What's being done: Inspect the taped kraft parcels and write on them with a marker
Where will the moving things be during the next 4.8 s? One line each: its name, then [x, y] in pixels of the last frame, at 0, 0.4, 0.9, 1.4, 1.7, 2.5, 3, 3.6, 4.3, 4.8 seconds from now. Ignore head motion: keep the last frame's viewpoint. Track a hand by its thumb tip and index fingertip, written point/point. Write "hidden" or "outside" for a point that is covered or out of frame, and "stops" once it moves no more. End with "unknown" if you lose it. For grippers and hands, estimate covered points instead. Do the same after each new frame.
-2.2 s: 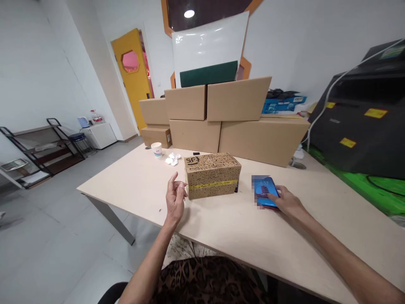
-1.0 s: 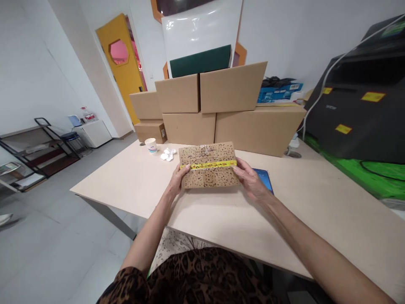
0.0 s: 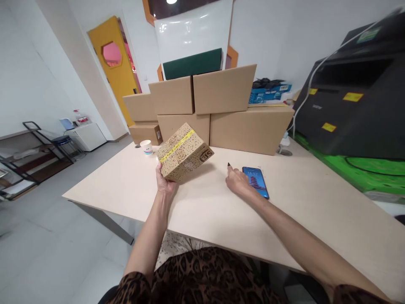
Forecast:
speckled kraft parcel with yellow tape: [184, 154] [193, 157] [193, 157] [197, 158] [203, 157] [209, 165] [209, 165] [209, 168] [217, 165] [210, 154]
smartphone with red edge: [256, 182] [253, 180] [250, 171] stops
left hand: [161, 161]/[168, 156] [170, 162]/[175, 157] [170, 162]/[176, 157] [172, 161]/[178, 158] [171, 161]/[183, 158] [182, 168]/[182, 156] [180, 167]/[180, 157] [193, 178]/[199, 162] [198, 179]/[199, 165] [196, 180]/[200, 164]
right hand: [230, 177]/[229, 171] [246, 189]/[247, 185] [241, 181]/[240, 182] [234, 159]/[223, 163] [241, 159]/[226, 157] [244, 159]/[238, 156] [239, 162]/[234, 162] [219, 180]/[216, 171] [234, 166]/[225, 168] [243, 160]/[227, 162]

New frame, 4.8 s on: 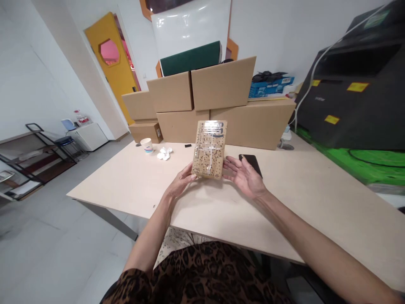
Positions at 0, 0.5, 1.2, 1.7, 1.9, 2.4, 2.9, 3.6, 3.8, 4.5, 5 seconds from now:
speckled kraft parcel with yellow tape: [209, 150] [211, 156] [209, 154] [212, 163] [214, 159] [224, 164] [218, 165] [213, 158] [216, 160] [219, 152] [213, 153]
left hand: [196, 176]/[200, 161] [187, 175]/[191, 158] [202, 180]/[197, 153] [201, 163]/[203, 155] [203, 168]/[205, 156] [202, 174]/[209, 161] [209, 175]/[193, 154] [194, 167]/[192, 157] [195, 169]/[192, 158] [198, 171]/[192, 155] [177, 160]/[190, 154]
right hand: [242, 155]/[227, 158] [244, 159]/[229, 154] [219, 176]/[223, 150] [223, 170]/[224, 151] [221, 171]/[225, 150] [244, 154]/[237, 154] [244, 153]/[234, 153] [237, 157]/[230, 158] [231, 162]/[230, 157] [237, 161]/[241, 150] [252, 151]/[238, 152]

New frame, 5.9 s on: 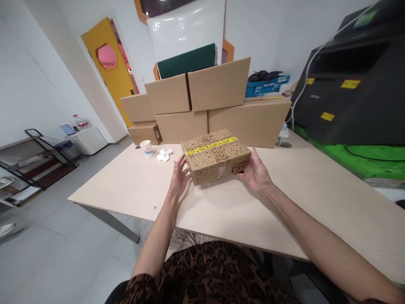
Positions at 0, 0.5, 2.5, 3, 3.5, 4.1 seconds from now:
speckled kraft parcel with yellow tape: [216, 156] [213, 168] hidden [203, 167] stops
black marker pen: hidden hidden [233, 166] [243, 151] [216, 166] [211, 167]
left hand: [175, 159]/[185, 155] [181, 168]/[183, 156] unknown
right hand: [252, 148]/[237, 148] [241, 161]/[233, 148] [234, 165]/[234, 168] [236, 147]/[235, 150] [201, 166]/[202, 168] [194, 171]/[200, 175]

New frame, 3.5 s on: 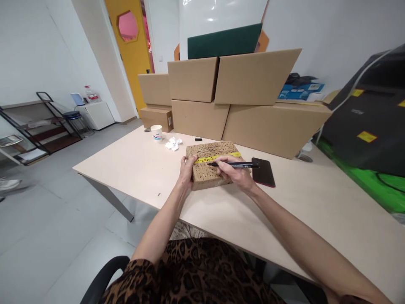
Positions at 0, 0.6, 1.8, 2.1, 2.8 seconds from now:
black marker pen: [234, 165] [227, 164] [232, 160] [231, 157] [236, 154]
right hand: [216, 162]/[216, 164] [207, 165]/[212, 171] [212, 162]/[217, 169] [211, 158]/[216, 165] [218, 152]/[224, 160]

